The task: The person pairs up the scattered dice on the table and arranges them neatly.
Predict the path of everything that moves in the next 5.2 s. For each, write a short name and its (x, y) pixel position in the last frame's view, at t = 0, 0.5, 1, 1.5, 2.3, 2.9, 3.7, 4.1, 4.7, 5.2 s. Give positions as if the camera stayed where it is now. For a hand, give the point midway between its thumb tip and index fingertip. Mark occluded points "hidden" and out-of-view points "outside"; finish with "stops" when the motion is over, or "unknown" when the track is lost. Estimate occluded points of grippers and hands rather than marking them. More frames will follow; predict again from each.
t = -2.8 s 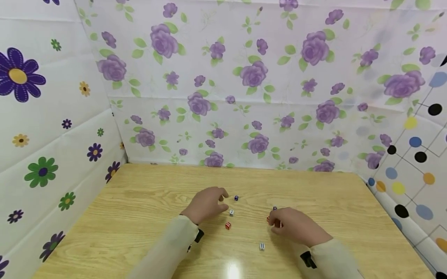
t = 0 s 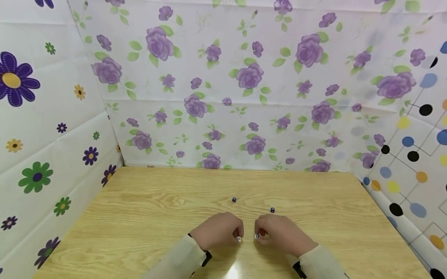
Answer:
white die: (239, 239) (241, 254) (240, 254) (242, 256) (245, 260) stops
white die: (256, 236) (255, 253) (254, 254) (253, 257) (251, 260) stops
left hand: (236, 236) (237, 252) (235, 250) (237, 254) (237, 255) (239, 259) (240, 259) (240, 241) (222, 218) (225, 227)
right hand: (254, 235) (252, 251) (253, 249) (252, 255) (249, 258) (251, 259) (251, 260) (254, 241) (265, 215) (264, 219)

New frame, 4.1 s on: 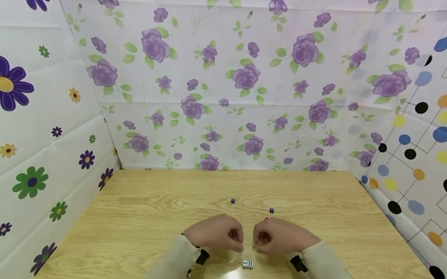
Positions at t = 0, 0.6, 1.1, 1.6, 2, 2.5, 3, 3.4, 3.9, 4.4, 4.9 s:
red die: hidden (225, 229) (227, 229) (228, 230) (229, 230) (232, 234) (235, 232) stops
red die: (266, 219) (266, 219) (267, 219) (265, 223) (264, 223) (263, 226) (265, 226) (265, 227) (264, 228) stops
left hand: (239, 243) (221, 219) (224, 228) (224, 230) (224, 230) (228, 233) (232, 231) stops
right hand: (253, 242) (263, 215) (262, 220) (262, 223) (261, 224) (260, 227) (262, 227) (264, 227) (262, 227) (259, 231) (264, 224)

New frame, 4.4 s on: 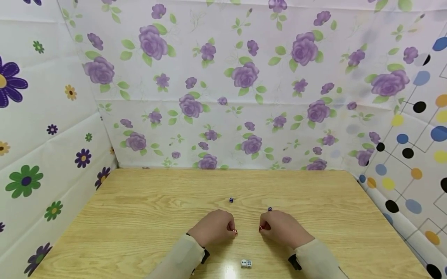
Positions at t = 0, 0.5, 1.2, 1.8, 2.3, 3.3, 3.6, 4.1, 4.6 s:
red die: (235, 232) (235, 233) (236, 232) (238, 231) (237, 231) (241, 232) (244, 233) stops
red die: (261, 229) (261, 229) (260, 229) (256, 230) (256, 231) (253, 233) stops
left hand: (232, 232) (231, 230) (232, 231) (233, 231) (234, 230) (238, 232) stops

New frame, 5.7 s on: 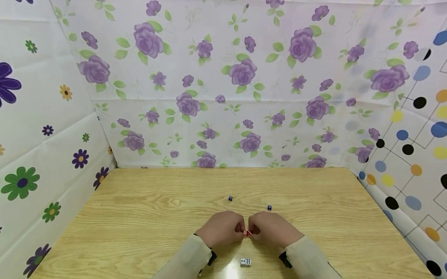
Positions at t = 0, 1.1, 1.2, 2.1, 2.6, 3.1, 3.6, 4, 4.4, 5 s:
blue die: (230, 198) (230, 198) (230, 198) (230, 198) (231, 201) (231, 204) (231, 207) (233, 212) (234, 214) (235, 217)
blue die: (270, 208) (270, 208) (270, 208) (270, 208) (269, 210) (269, 210) (263, 212) (261, 213) stops
left hand: (240, 232) (240, 233) (240, 233) (229, 196) (228, 199) (228, 203) (230, 209) (231, 213) stops
right hand: (248, 233) (248, 233) (248, 234) (268, 206) (267, 209) (267, 209) (261, 212) (258, 213) stops

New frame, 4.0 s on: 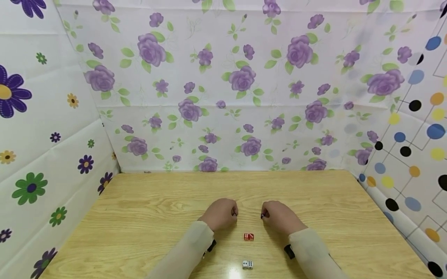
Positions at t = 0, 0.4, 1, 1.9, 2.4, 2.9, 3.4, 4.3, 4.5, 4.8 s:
blue die: (235, 215) (236, 216) (236, 219) (241, 220) (241, 219) (245, 218) stops
blue die: (263, 215) (263, 216) (261, 218) (256, 220) (256, 219) (253, 219) stops
left hand: (233, 216) (233, 216) (233, 218) (237, 219) (237, 219) (240, 218) stops
right hand: (259, 216) (258, 216) (257, 217) (255, 219) (255, 218) (253, 218) stops

